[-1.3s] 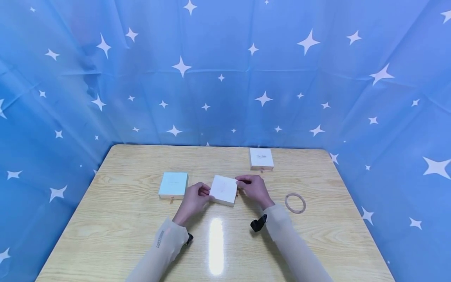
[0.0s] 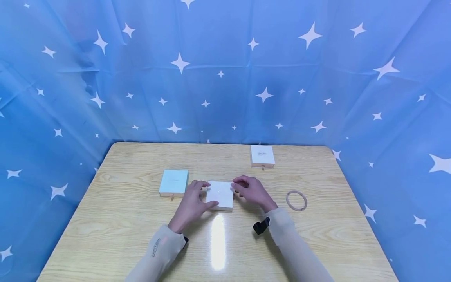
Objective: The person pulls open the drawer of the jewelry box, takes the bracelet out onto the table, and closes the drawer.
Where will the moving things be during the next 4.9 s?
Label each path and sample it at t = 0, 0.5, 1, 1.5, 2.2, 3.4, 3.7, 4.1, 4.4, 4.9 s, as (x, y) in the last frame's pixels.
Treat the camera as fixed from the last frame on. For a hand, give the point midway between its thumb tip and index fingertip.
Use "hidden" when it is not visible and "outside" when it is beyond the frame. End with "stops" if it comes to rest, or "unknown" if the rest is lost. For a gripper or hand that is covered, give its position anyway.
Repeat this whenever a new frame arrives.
left hand: (220, 195) (231, 197) stops
right hand: (238, 184) (239, 194) (239, 196) (240, 197) (240, 198) (248, 198) (249, 198) (250, 198) stops

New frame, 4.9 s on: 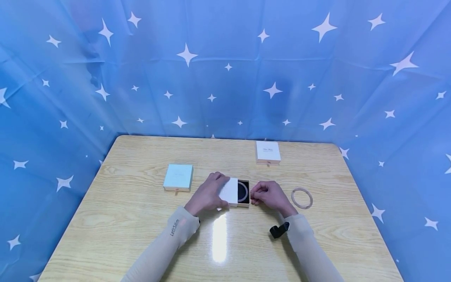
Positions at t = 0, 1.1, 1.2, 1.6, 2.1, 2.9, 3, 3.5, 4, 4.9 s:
right hand: (258, 195) (263, 196) (264, 195) (265, 195) (266, 195) (268, 195) (268, 195) (267, 192) (258, 190) (247, 193)

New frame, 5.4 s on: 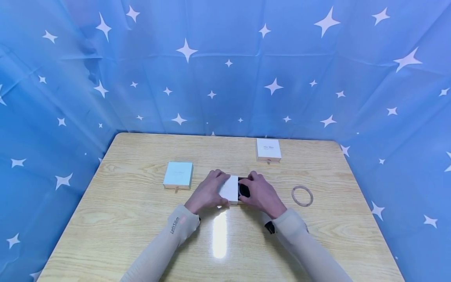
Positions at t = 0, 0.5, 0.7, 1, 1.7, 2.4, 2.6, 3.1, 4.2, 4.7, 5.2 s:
pale pink bangle bracelet: (246, 190) (246, 189) (246, 189) (246, 190) (246, 189) (255, 187) (263, 184) (280, 181) (306, 176) stops
right hand: (245, 190) (245, 190) (244, 190) (244, 191) (245, 191) (255, 187) (263, 185) (282, 177) (307, 171) (305, 174) (304, 173)

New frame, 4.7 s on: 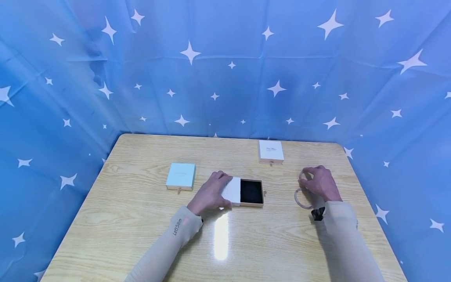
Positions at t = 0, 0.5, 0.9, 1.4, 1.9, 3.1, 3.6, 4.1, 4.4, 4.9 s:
right hand: (307, 176) (307, 175) (303, 168) (286, 173) (273, 188) (270, 193) (269, 194) (270, 194) (267, 194) (261, 193)

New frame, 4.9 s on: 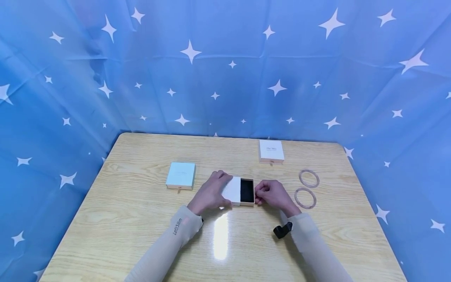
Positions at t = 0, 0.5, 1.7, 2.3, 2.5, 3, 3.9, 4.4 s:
white jewelry box with drawer: (229, 190) (229, 190) (228, 191) (227, 190) (227, 190) (227, 190) (224, 184) (221, 179)
left hand: (238, 191) (238, 190) (238, 191) (225, 187) (223, 193) (222, 197) (217, 179) (217, 170)
right hand: (261, 193) (256, 193) (248, 189) (246, 179) (245, 179) (244, 181) (244, 187) (239, 188)

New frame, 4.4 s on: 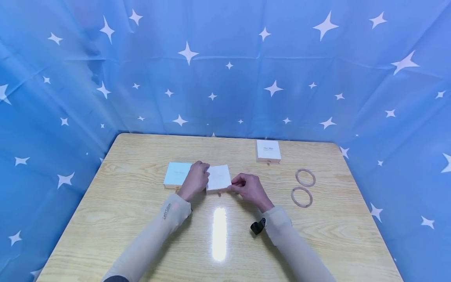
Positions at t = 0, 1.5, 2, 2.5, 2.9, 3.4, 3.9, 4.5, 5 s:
white jewelry box with drawer: (218, 179) (210, 175) stops
white jewelry box with dark lettering: (268, 150) (268, 150) (268, 150) (268, 150) (268, 150) (268, 151) (267, 151) (264, 154) (262, 159)
left hand: (214, 169) (215, 164) (231, 154) (249, 148) (257, 142) (265, 142) (266, 144) (261, 149) (257, 157)
right hand: (236, 187) (228, 182) (243, 171) (267, 156) (277, 152) (282, 154) (281, 156) (281, 158) (280, 161)

